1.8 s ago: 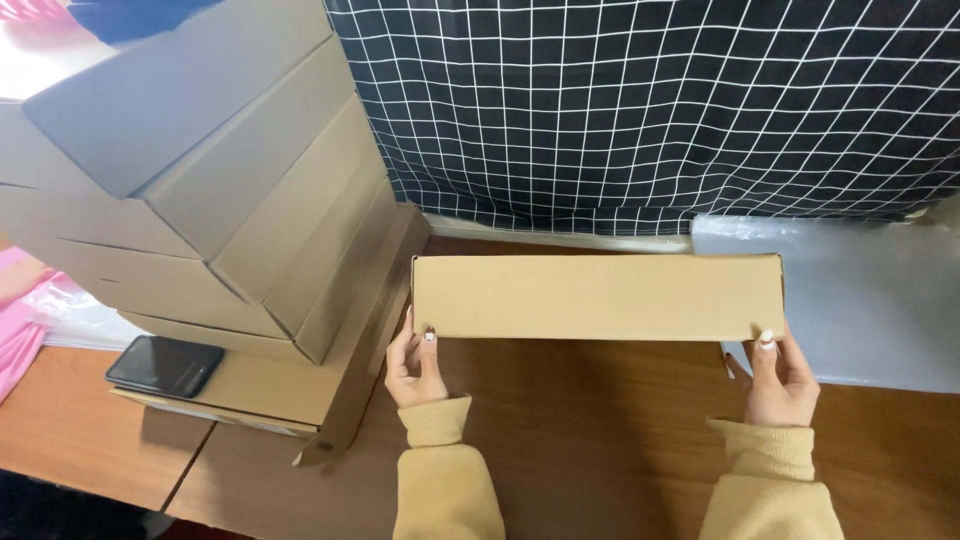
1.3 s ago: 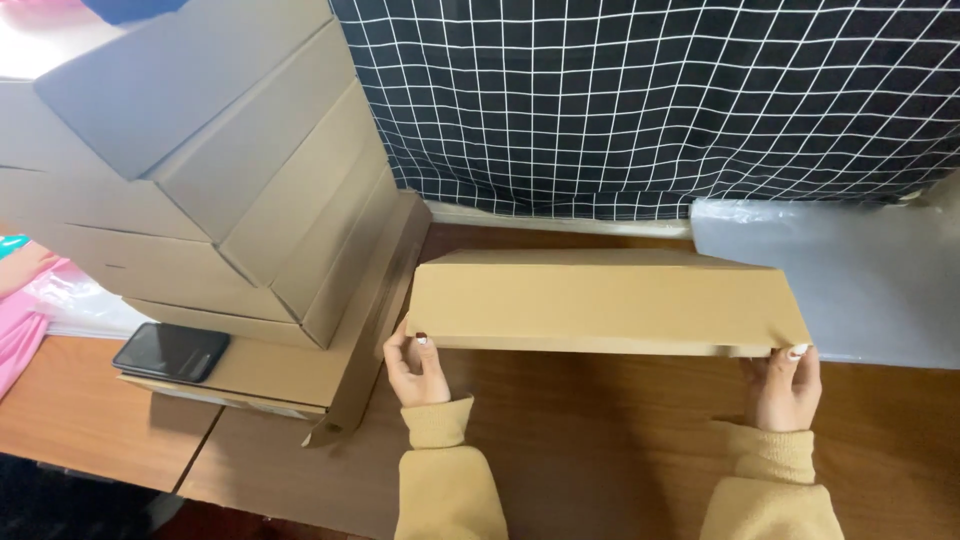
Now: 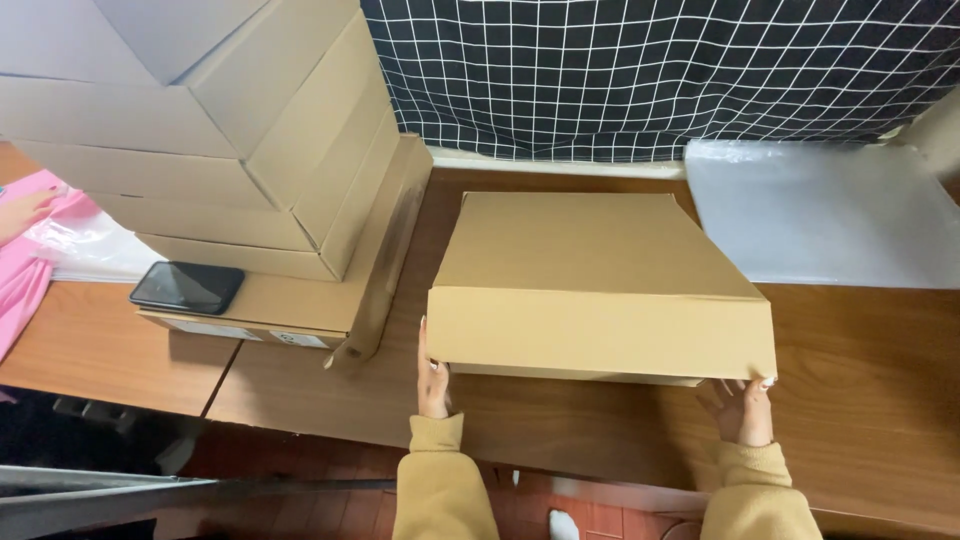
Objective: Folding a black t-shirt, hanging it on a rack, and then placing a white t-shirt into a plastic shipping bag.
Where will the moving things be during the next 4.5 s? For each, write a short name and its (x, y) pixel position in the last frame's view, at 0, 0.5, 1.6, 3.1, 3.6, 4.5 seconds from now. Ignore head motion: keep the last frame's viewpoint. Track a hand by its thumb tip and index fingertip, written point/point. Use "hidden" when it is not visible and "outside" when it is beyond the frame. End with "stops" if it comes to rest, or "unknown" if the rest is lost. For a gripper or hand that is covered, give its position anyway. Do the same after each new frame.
brown cardboard mailer box: (593, 293) (594, 291) (606, 190) (560, 217) (552, 226) (552, 226)
white t-shirt in clear plastic bag: hidden hidden (592, 220) (592, 220) (548, 278) (549, 282)
left hand: (436, 364)/(421, 320) (448, 337)/(422, 308) (465, 173)/(442, 135) (443, 225)/(432, 216) (460, 287)/(446, 287) (466, 290)/(464, 295)
right hand: (769, 373)/(740, 354) (746, 347)/(750, 338) (801, 145)/(760, 136) (650, 219)/(653, 209) (625, 274)/(650, 267) (625, 275)/(625, 271)

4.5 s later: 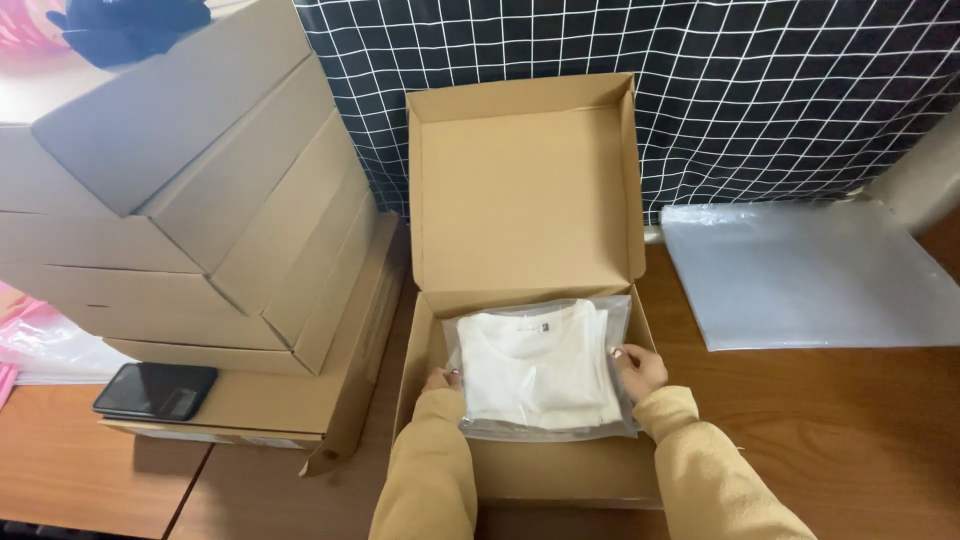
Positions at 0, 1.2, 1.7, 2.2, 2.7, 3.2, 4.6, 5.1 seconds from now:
brown cardboard mailer box: (528, 307) (528, 307) (528, 307) (528, 307) (528, 307) (539, 305) (555, 407) (547, 496)
white t-shirt in clear plastic bag: (537, 368) (843, 407) (839, 447) (827, 449) stops
left hand: (453, 375)/(452, 378) (736, 384)/(736, 378) (746, 416)/(736, 413) (640, 335)/(631, 315) (473, 292)/(457, 271) (432, 281)/(423, 267) (393, 362)/(392, 352) (339, 438)/(351, 407)
right hand: (615, 353)/(614, 348) outside outside (873, 359)/(866, 338) (690, 282)/(693, 264) (655, 265)/(660, 251) (715, 348)/(705, 331) (812, 500)/(781, 404)

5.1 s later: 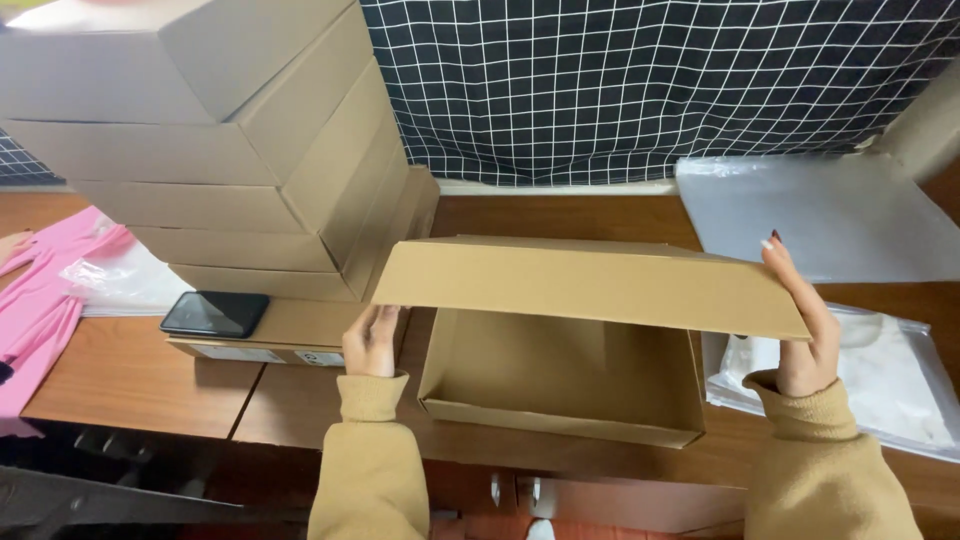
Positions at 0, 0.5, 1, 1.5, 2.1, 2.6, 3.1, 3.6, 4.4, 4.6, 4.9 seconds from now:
brown cardboard mailer box: (570, 337) (561, 327) (566, 297) (558, 294) (578, 264) (603, 242) (617, 216) (606, 200) (604, 224) (599, 245) (578, 273)
left hand: (392, 301)/(396, 291) (402, 312)/(394, 282) (429, 327)/(429, 343) (438, 344)/(437, 353) (429, 290)/(417, 301) (435, 251)/(444, 215) (444, 228)/(441, 179) (412, 201)/(439, 176) (444, 241)/(421, 206) (442, 259)/(427, 228) (447, 297)/(439, 295)
right hand: (789, 310)/(769, 254) (781, 374)/(741, 276) (725, 320)/(705, 344) (690, 337)/(703, 354) (760, 274)/(724, 267) (794, 239)/(744, 211) (813, 195)/(772, 176) (825, 169)/(771, 160) (770, 207)/(754, 209) (756, 228)/(740, 239) (726, 259)/(701, 288)

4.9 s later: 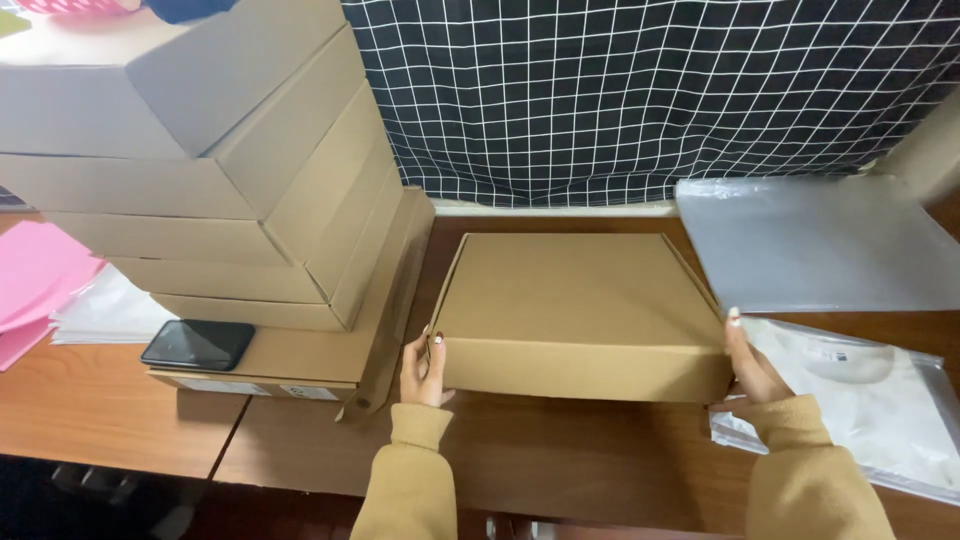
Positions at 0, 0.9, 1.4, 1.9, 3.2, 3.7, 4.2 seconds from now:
brown cardboard mailer box: (578, 315) (726, 258) outside hidden outside outside outside
left hand: (439, 338)/(431, 332) (510, 330)/(515, 337) (787, 354)/(780, 341) outside outside outside outside
right hand: (736, 306)/(708, 330) (919, 439)/(908, 410) outside unknown

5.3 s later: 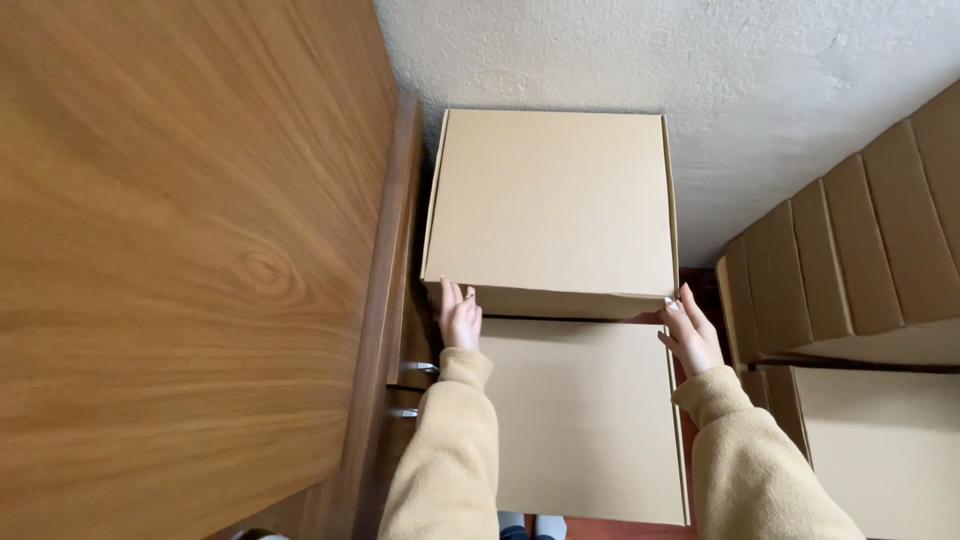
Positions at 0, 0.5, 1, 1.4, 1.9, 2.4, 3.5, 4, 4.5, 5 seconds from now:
white t-shirt in clear plastic bag: (220, 499) (220, 499) (220, 499) (220, 499) (220, 499) (220, 499) outside outside outside outside
left hand: (472, 300)/(443, 280) (472, 351)/(475, 308) (400, 428)/(397, 427) outside outside outside outside outside outside outside
right hand: (665, 302)/(685, 290) (811, 378)/(752, 360) (862, 477)/(859, 480) outside outside outside outside outside outside outside

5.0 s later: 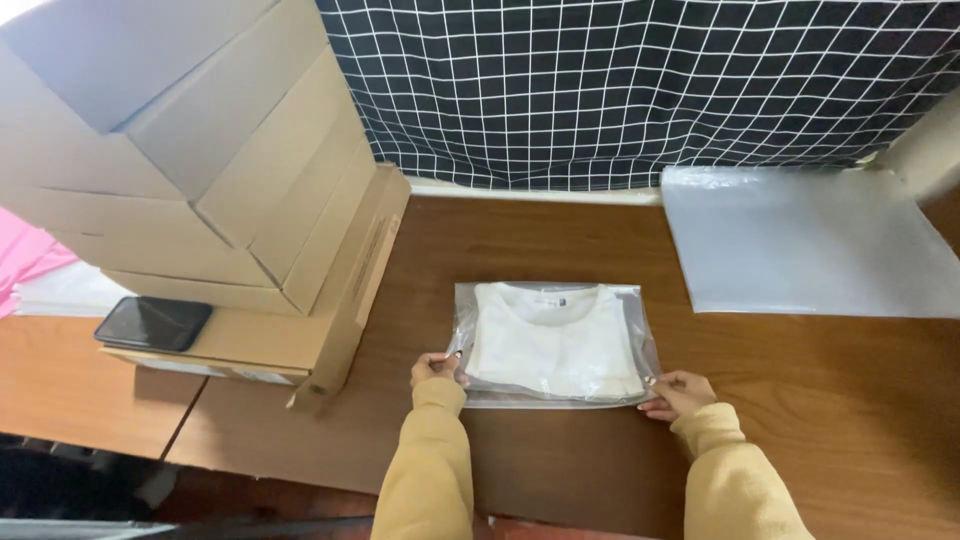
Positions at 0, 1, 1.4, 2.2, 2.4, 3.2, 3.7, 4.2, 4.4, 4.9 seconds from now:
white t-shirt in clear plastic bag: (552, 343) (555, 312) (544, 313) (577, 320) (590, 325) (575, 288) (567, 280) (561, 271) stops
left hand: (455, 360)/(449, 359) (476, 305)/(474, 304) (499, 345)/(498, 361) (534, 300)/(505, 288) (541, 288)/(518, 277) (460, 274)/(452, 248) (489, 337)/(460, 270) (486, 327)/(472, 289) (479, 309)/(465, 281) (480, 293)/(472, 261)
right hand: (651, 382)/(654, 381) (625, 264)/(631, 245) (572, 249)/(568, 241) (629, 301)/(643, 303) (643, 325)/(650, 336) (550, 348)/(538, 341) (576, 310)/(579, 308) (658, 327)/(658, 307) (662, 316)/(654, 304) (666, 290)/(648, 284)

